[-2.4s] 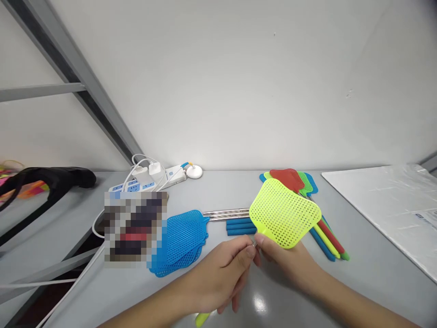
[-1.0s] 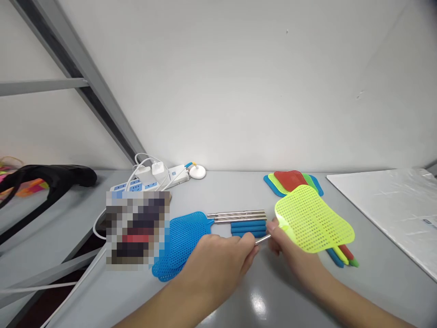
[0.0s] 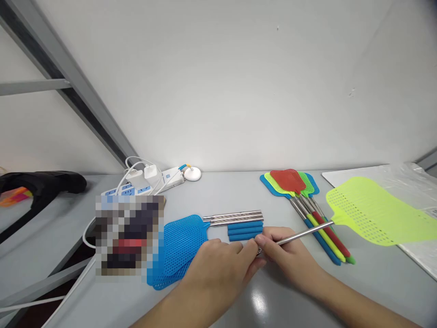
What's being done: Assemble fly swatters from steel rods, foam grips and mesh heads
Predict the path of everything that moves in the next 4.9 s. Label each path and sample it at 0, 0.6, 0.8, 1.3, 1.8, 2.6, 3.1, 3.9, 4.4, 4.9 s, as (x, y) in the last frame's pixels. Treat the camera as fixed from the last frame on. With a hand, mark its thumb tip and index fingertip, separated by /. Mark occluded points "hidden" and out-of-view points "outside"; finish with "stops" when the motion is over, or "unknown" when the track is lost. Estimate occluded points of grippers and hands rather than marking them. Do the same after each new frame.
neon yellow fly swatter: (298, 236) (304, 219) (301, 204) (305, 195) (307, 214) (300, 199) (282, 218) (276, 193) (275, 200) (282, 217)
left hand: (255, 258)/(249, 259) (241, 241)/(233, 249) (227, 231)/(218, 239) (212, 215)/(199, 226) (242, 245)/(221, 240) (210, 212)/(193, 221) (225, 226)/(202, 234) (181, 197)/(166, 213) (205, 207)/(190, 219) (236, 228)/(228, 232)
right hand: (254, 236)/(273, 257) (279, 209)/(292, 235) (307, 188)/(323, 211) (359, 166)/(371, 193) (291, 200)/(304, 227) (312, 180)/(330, 206) unknown

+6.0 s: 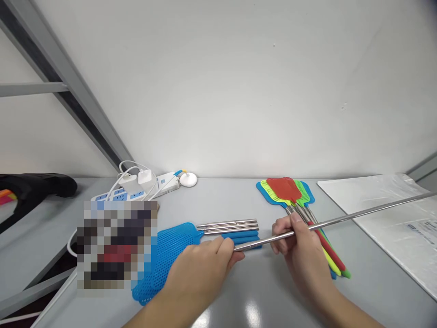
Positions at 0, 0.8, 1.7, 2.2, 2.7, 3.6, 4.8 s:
neon yellow fly swatter: (304, 230) (300, 211) (309, 248) (308, 223) (305, 212) (306, 254) (299, 227)
left hand: (234, 253)/(221, 259) (212, 224)/(195, 234) (242, 261)/(223, 264) (229, 241)/(209, 247) (219, 232)/(200, 240) (244, 266)/(222, 266) (233, 249)/(221, 271)
right hand: (292, 212)/(278, 232) (287, 212)/(284, 212) (252, 263)/(255, 257) (271, 232)/(269, 225) (291, 214)/(289, 213) (249, 266)/(254, 260) (343, 194)/(311, 190)

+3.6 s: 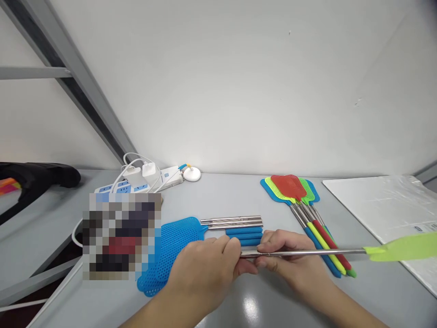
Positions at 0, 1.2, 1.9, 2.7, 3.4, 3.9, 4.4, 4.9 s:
neon yellow fly swatter: (318, 252) (312, 225) (289, 250) (285, 206) (321, 206) (313, 205) (312, 204) (301, 195)
left hand: (249, 261)/(227, 261) (239, 244)/(227, 265) (247, 267)/(245, 275) (265, 274)/(271, 265) (250, 260)/(257, 261) (250, 259)/(255, 260) (247, 253)/(250, 259) (238, 248)/(236, 256)
right hand: (256, 262)/(262, 256) (356, 193)/(322, 188) (293, 229)/(258, 233) (277, 221)/(271, 236) (316, 201)/(319, 210) (314, 202)/(313, 209) (313, 201)/(311, 204) (269, 225)/(268, 231)

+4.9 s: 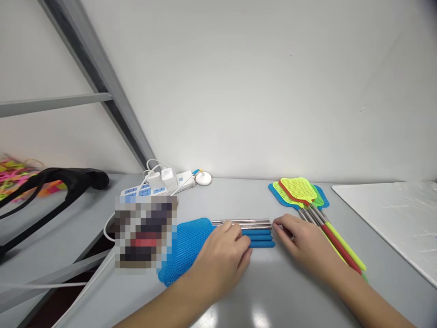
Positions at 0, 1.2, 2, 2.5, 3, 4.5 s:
telescopic steel rod: (246, 227) (281, 213) (323, 231) (312, 220) (300, 224) (266, 270)
blue foam grip: (258, 244) (258, 244) (267, 260) (246, 241) (248, 251) (266, 266)
left hand: (248, 247)/(245, 255) (250, 257)/(245, 257) (251, 262)/(256, 263) (251, 245)/(250, 242) (260, 255)/(256, 255) (274, 283)/(281, 264)
right hand: (277, 227)/(276, 233) (278, 214)/(275, 212) (309, 233)/(306, 229) (321, 211)/(312, 216) (306, 211)/(298, 217) (253, 225)/(257, 255)

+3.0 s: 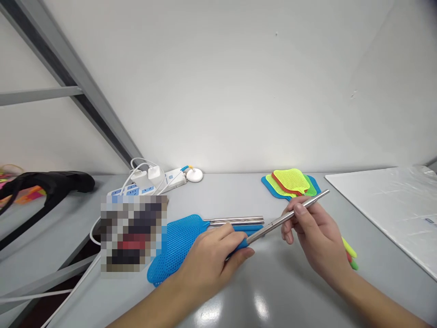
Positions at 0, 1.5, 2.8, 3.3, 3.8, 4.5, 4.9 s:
telescopic steel rod: (287, 217) (242, 271) (248, 252) (252, 251) (216, 223) (165, 196) (167, 188)
blue foam grip: (238, 247) (257, 257) hidden hidden (220, 239) (184, 209) (179, 202)
blue mesh swatter head: (180, 241) (180, 241) (180, 241) (180, 241) (180, 241) (176, 255) (237, 228)
left hand: (249, 251)/(246, 250) (263, 278)/(270, 258) (265, 269)/(270, 262) (262, 268)/(272, 259) (220, 241)/(226, 245) (175, 202)/(186, 211) (173, 197)/(185, 205)
right hand: (294, 203)/(287, 210) (233, 222)/(240, 253) (237, 224)/(251, 257) (239, 224)/(250, 255) (252, 216)/(236, 212) (173, 279)/(162, 238) (234, 257)/(227, 200)

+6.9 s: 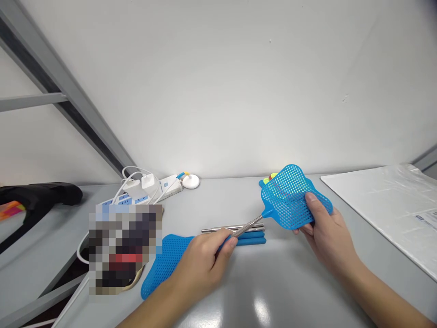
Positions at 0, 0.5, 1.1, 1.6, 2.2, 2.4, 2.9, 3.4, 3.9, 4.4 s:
telescopic steel rod: (236, 235) (244, 251) (242, 248) (248, 257) (262, 230) (258, 233) (261, 262) (265, 231) (269, 217) (290, 233)
blue foam grip: (223, 246) hidden hidden hidden hidden hidden outside hidden hidden hidden
blue mesh swatter head: (294, 197) (291, 202) (295, 205) (298, 212) (350, 175) (343, 176) (343, 195) (384, 189) (401, 173) outside
left hand: (235, 240)/(238, 251) (242, 246)/(250, 275) (244, 253)/(237, 273) (251, 260)/(247, 281) (236, 253)/(227, 274) (237, 250)/(234, 277) (253, 269)/(263, 302) (230, 246)/(221, 257) (225, 236)/(215, 246) (243, 252)/(227, 256)
right hand: (307, 195)/(313, 221) (301, 196)/(311, 217) (274, 220)/(292, 258) (266, 229)/(278, 257) (317, 186)/(313, 193) (307, 190)/(303, 197) (258, 258)/(256, 263) (284, 218)/(276, 226) (313, 195)/(303, 202) (270, 230)/(260, 242)

